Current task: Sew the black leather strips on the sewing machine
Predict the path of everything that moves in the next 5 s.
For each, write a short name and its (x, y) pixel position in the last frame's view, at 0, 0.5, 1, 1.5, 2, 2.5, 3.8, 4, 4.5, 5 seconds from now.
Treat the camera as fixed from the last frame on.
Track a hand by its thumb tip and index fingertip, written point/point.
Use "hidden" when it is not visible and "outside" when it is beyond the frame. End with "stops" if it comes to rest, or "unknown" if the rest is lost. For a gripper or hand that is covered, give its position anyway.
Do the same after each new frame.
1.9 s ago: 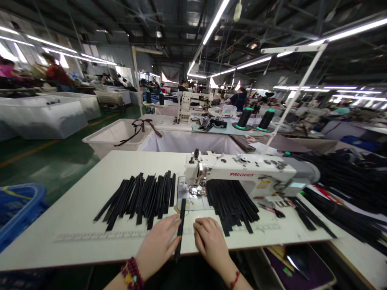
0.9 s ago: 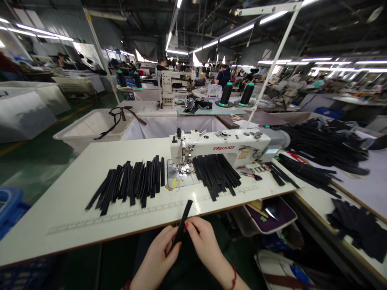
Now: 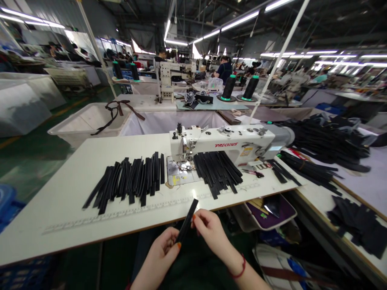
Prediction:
black leather strip: (186, 225) (186, 227) (160, 226) (164, 222) (152, 220) hidden hidden hidden hidden hidden
black leather strip: hidden hidden hidden hidden hidden (202, 173) (182, 192) (182, 186) stops
left hand: (184, 244)/(183, 244) (184, 235)/(184, 249) (162, 233)/(163, 233) (163, 221)/(171, 223) (149, 217)/(165, 217) unknown
right hand: (194, 215)/(194, 227) (194, 227)/(190, 238) (216, 217)/(222, 235) (224, 205)/(220, 215) (211, 209)/(208, 219) (206, 183)/(204, 181) (189, 205)/(184, 204) (187, 198)/(181, 198) (186, 192)/(181, 191) (185, 199)/(182, 196)

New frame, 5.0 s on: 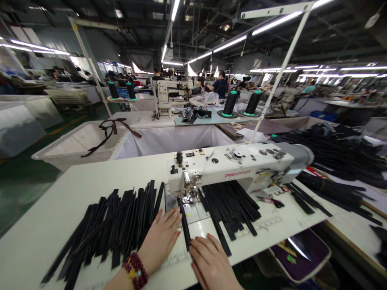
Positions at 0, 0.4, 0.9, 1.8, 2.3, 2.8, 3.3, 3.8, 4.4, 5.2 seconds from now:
black leather strip: (185, 227) (185, 219) (182, 209) hidden hidden (170, 242) (184, 228) (185, 227) (185, 227) (181, 206)
left hand: (177, 230)/(184, 217) (175, 222)/(183, 211) (176, 217)/(181, 207) (174, 211)/(180, 205) unknown
right hand: (193, 258)/(188, 251) (190, 242)/(186, 238) (189, 222)/(184, 222) (195, 238)/(190, 236) (194, 256)/(191, 245) outside (190, 254)/(184, 248) (192, 249)/(183, 243) (188, 264)/(187, 253) (183, 223)/(182, 221)

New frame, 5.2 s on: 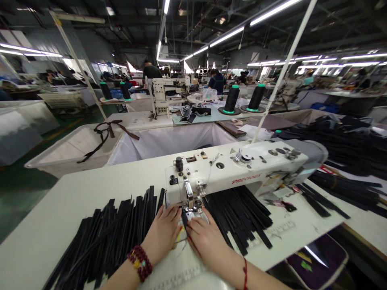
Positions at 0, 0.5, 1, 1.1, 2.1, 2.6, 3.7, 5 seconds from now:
black leather strip: (184, 213) (182, 211) (168, 193) (167, 195) (176, 216) (162, 212) (162, 212) hidden
black leather strip: (227, 245) (227, 245) (227, 245) (227, 245) (226, 242) (191, 270) (190, 240) (185, 218)
left hand: (177, 225)/(183, 212) (178, 221)/(182, 212) (176, 208)/(181, 206) (175, 214)/(181, 208) (175, 240)/(183, 228) (178, 260)/(187, 245) (182, 234)/(187, 221) (179, 224)/(182, 214)
right hand: (187, 235)/(186, 232) (186, 225)/(183, 223) (194, 273)/(186, 265) (196, 273)/(186, 267) (244, 264)/(235, 256) unknown

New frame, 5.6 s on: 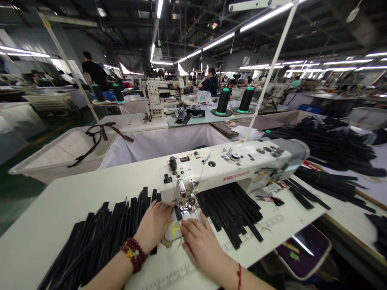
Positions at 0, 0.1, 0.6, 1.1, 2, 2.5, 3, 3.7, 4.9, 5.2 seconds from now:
black leather strip: (178, 211) (176, 213) (164, 220) (175, 246) (184, 233) (186, 236) (182, 224) (179, 211) (156, 206) (156, 206)
black leather strip: hidden hidden hidden hidden hidden hidden hidden hidden (226, 225) (196, 255)
right hand: (181, 244)/(179, 229) (180, 265)/(180, 246) (186, 278)/(181, 268) outside (192, 260)/(187, 256) (193, 271)/(188, 264) (186, 248)/(184, 245) (184, 218)/(181, 217) (241, 242)/(236, 238) (217, 285)/(205, 278)

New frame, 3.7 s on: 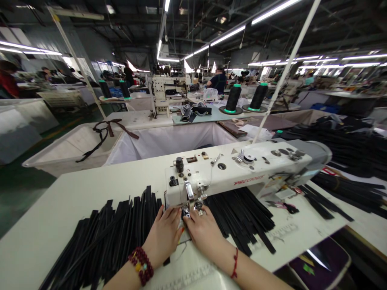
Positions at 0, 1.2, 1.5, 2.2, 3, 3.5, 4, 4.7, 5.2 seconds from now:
black leather strip: (183, 213) (160, 206) (160, 206) (160, 206) (160, 206) (160, 206) (160, 206) (160, 206) hidden
black leather strip: hidden (235, 232) (202, 264) (190, 246) (191, 248) (189, 237) (186, 225) (183, 217) (181, 212)
left hand: (180, 226)/(182, 214) (166, 242)/(179, 231) (180, 257)/(192, 240) (181, 240)/(186, 226) (182, 246)/(187, 231) (180, 237)/(185, 222) (180, 229)/(183, 216) (179, 226)/(183, 214) (175, 209)/(180, 206)
right hand: (189, 221)/(185, 220) (252, 254)/(247, 249) outside (197, 281)/(191, 270) outside/(194, 281) (191, 273)/(191, 258) (188, 247)/(185, 235) (185, 227)/(183, 219) (186, 229)/(183, 223)

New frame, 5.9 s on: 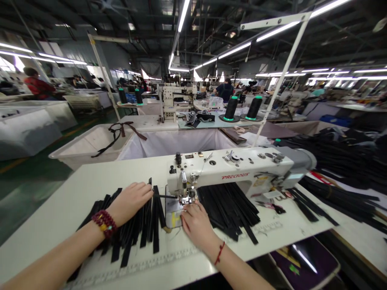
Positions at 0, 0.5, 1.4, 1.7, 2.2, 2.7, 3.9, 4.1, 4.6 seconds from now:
black leather strip: (164, 197) (182, 239) (183, 225) (183, 225) (183, 225) (184, 225) (183, 224) (183, 225) (183, 220)
left hand: (151, 197)/(152, 202) (172, 234)/(176, 221) (176, 218)/(180, 207) (176, 218)/(181, 207) (176, 218)/(182, 207) (176, 223)/(182, 212) (176, 221)/(182, 211) (176, 224)/(182, 214) (178, 224)/(182, 212)
right hand: (185, 217)/(180, 216) (188, 264)/(178, 256) (196, 250)/(182, 235) (196, 250)/(182, 235) (196, 249)/(182, 236) (195, 250)/(183, 240) (193, 251)/(183, 240) (194, 254)/(183, 244) (190, 244)/(183, 237)

